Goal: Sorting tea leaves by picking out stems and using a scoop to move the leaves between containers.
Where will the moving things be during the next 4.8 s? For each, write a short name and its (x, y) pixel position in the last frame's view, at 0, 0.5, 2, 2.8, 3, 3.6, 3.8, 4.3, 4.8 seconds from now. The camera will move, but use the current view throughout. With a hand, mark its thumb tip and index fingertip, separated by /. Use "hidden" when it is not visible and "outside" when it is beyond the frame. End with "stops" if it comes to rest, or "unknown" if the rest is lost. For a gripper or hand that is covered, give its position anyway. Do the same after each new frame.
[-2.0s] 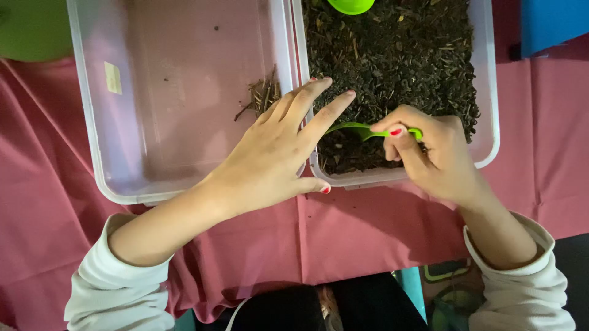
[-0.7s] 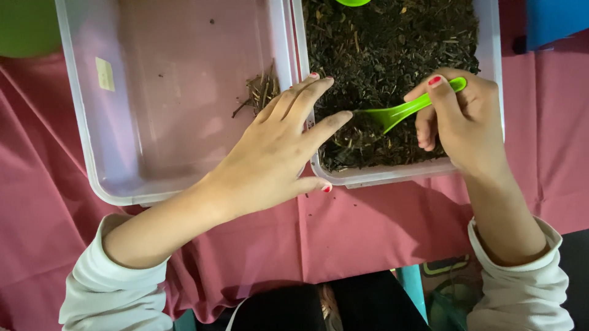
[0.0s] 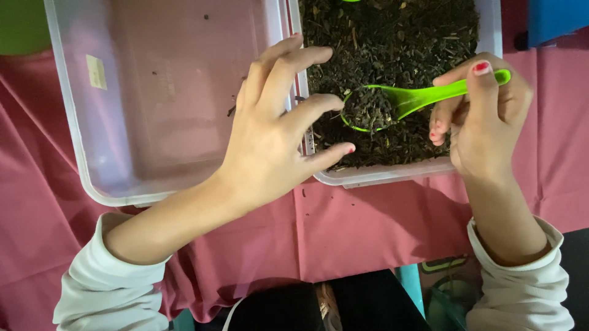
green plastic scoop: (416, 98) (410, 105) (395, 111) (419, 91) (418, 91) (413, 99) (412, 107) (409, 111) (406, 111)
left hand: (353, 144)/(335, 109) (371, 135)/(363, 148) (335, 116)/(344, 92) (337, 128)/(341, 86) (313, 114)/(314, 78) (279, 96)/(302, 71) (334, 130)/(353, 111) (362, 154)/(370, 130) (363, 135)/(356, 143)
right hand: (478, 59)/(439, 89) (464, 64)/(427, 94) (444, 74)/(413, 100) (486, 60)/(444, 82) (486, 58)/(444, 84) (478, 63)/(438, 89) (474, 69)/(433, 96) (461, 74)/(425, 100) (458, 72)/(424, 100)

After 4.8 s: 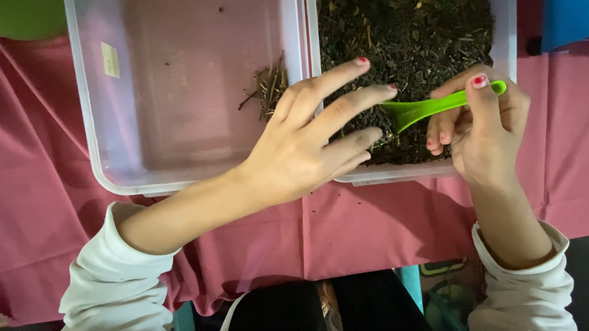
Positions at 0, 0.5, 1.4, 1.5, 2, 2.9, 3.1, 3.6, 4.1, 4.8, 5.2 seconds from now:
green plastic scoop: (418, 110) (411, 118) (402, 133) (401, 133) (401, 133) (402, 130) (402, 131) (403, 127) (423, 108) stops
left hand: (374, 132)/(369, 140) (353, 120)/(366, 114) (354, 147)/(353, 147) (355, 147)/(351, 149) (353, 145)/(353, 146) (302, 76)/(302, 78) (275, 79)/(274, 84) (306, 84)/(315, 66) (352, 156)/(363, 109) (332, 111)/(361, 97) (262, 83)/(278, 43)
right hand: (473, 73)/(436, 100) (462, 80)/(426, 106) (440, 91)/(410, 121) (439, 91)/(409, 121) (438, 92)/(410, 120) (446, 90)/(414, 118) (446, 89)/(415, 117) (449, 86)/(416, 113) (484, 70)/(444, 98) (488, 70)/(452, 95) (487, 68)/(449, 96)

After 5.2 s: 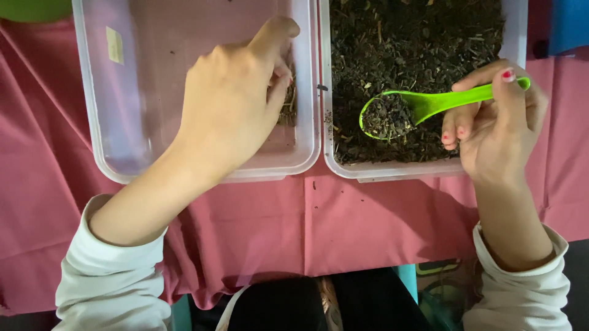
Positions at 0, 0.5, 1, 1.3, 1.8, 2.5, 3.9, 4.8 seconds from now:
green plastic scoop: (435, 103) (435, 102) (435, 102) (435, 90) (427, 80) (414, 96) (391, 129) (385, 127)
left hand: (273, 75)/(291, 34) (289, 81)/(303, 46) (374, 155)/(389, 91) (368, 149)/(385, 82) (339, 122)/(362, 71) (338, 125)/(360, 72) (323, 121)/(361, 78) (322, 125)/(360, 82)
right hand: (501, 67)/(460, 95) (502, 69)/(465, 94) (499, 69)/(462, 91) (493, 75)/(454, 84) (436, 129)/(428, 110) (426, 136)/(420, 125) (429, 127)/(404, 130) (407, 133)/(393, 139)

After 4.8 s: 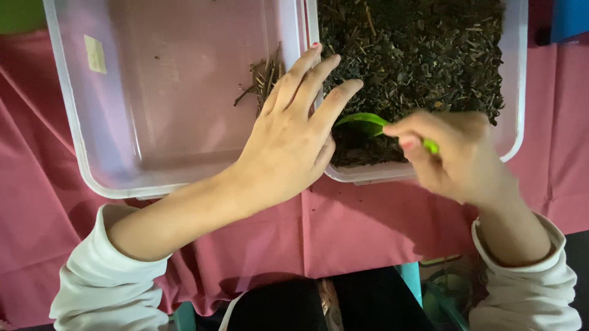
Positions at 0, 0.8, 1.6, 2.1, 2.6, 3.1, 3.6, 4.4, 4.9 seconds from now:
green plastic scoop: (384, 128) (411, 114) (418, 90) (443, 144) (425, 119) (471, 88) (497, 89) (457, 92) (504, 53)
left hand: (318, 128)/(356, 84) (321, 130)/(366, 105) (321, 139)/(361, 93) (339, 161)/(367, 105) (358, 191)/(372, 110) (362, 190)/(377, 108) (362, 190)/(373, 115) (360, 189)/(369, 123) (360, 188)/(369, 125)
right hand: (407, 134)/(393, 140) (445, 74)/(418, 105) (415, 141)/(421, 122) (428, 180)/(447, 163) (431, 99)/(420, 118) (557, 45)/(503, 85) (486, 112)/(508, 123) (444, 94)/(444, 90) (524, 72)/(527, 58)

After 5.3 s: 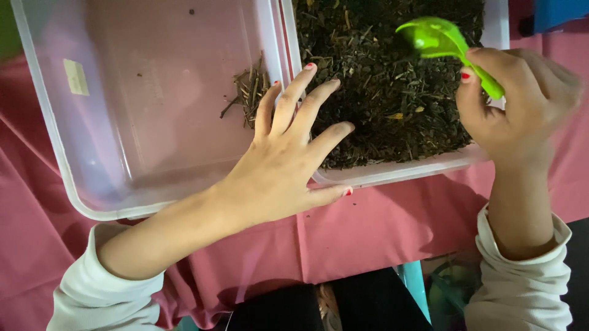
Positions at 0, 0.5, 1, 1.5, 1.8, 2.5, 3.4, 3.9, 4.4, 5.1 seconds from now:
green plastic scoop: (456, 49) (462, 56) (426, 103) (412, 113) (407, 116) (404, 124) (407, 122) (405, 124) (403, 125) (420, 111)
left hand: (349, 194)/(349, 132) (350, 195)/(351, 130) (339, 130)/(351, 113) (343, 139)/(341, 139) (345, 148)/(347, 133) (330, 156)/(357, 137) (332, 144)/(345, 141) (345, 147)/(350, 157) (354, 155)/(349, 166) (320, 145)/(330, 149)
right hand: (471, 63)/(471, 54) (514, 42)/(495, 47) (483, 80)/(462, 88) (452, 87)/(443, 100) (446, 89)/(436, 104) (439, 95)/(427, 109) (443, 98)/(430, 107) (440, 98)/(428, 110) (437, 99)/(425, 110) (457, 85)/(446, 95)

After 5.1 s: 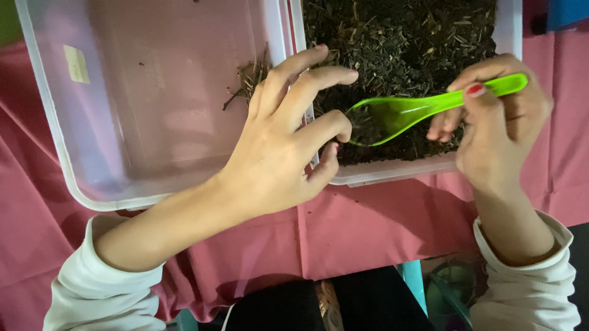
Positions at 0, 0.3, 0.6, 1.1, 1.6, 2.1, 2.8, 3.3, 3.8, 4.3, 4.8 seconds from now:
green plastic scoop: (427, 106) (454, 83) (457, 81) (458, 80) (458, 80) (455, 79) (351, 88) (337, 119) (337, 117) (339, 116) (343, 113)
left hand: (323, 138)/(333, 142) (339, 154)/(322, 157) (305, 152)/(321, 152) (311, 148)/(328, 151) (271, 105)/(258, 120) (246, 74)/(237, 95) (242, 79)/(250, 74) (281, 121)/(253, 126) (254, 112)/(268, 119) (253, 99)/(271, 115) (263, 101)/(275, 121)
right hand: (466, 80)/(454, 90) (505, 56)/(496, 65) (510, 60)/(499, 66) (514, 58)/(501, 61) (512, 57)/(504, 59) (506, 65)/(494, 69) (402, 62)/(398, 69) (368, 90)/(359, 101) (364, 91)/(361, 100) stops

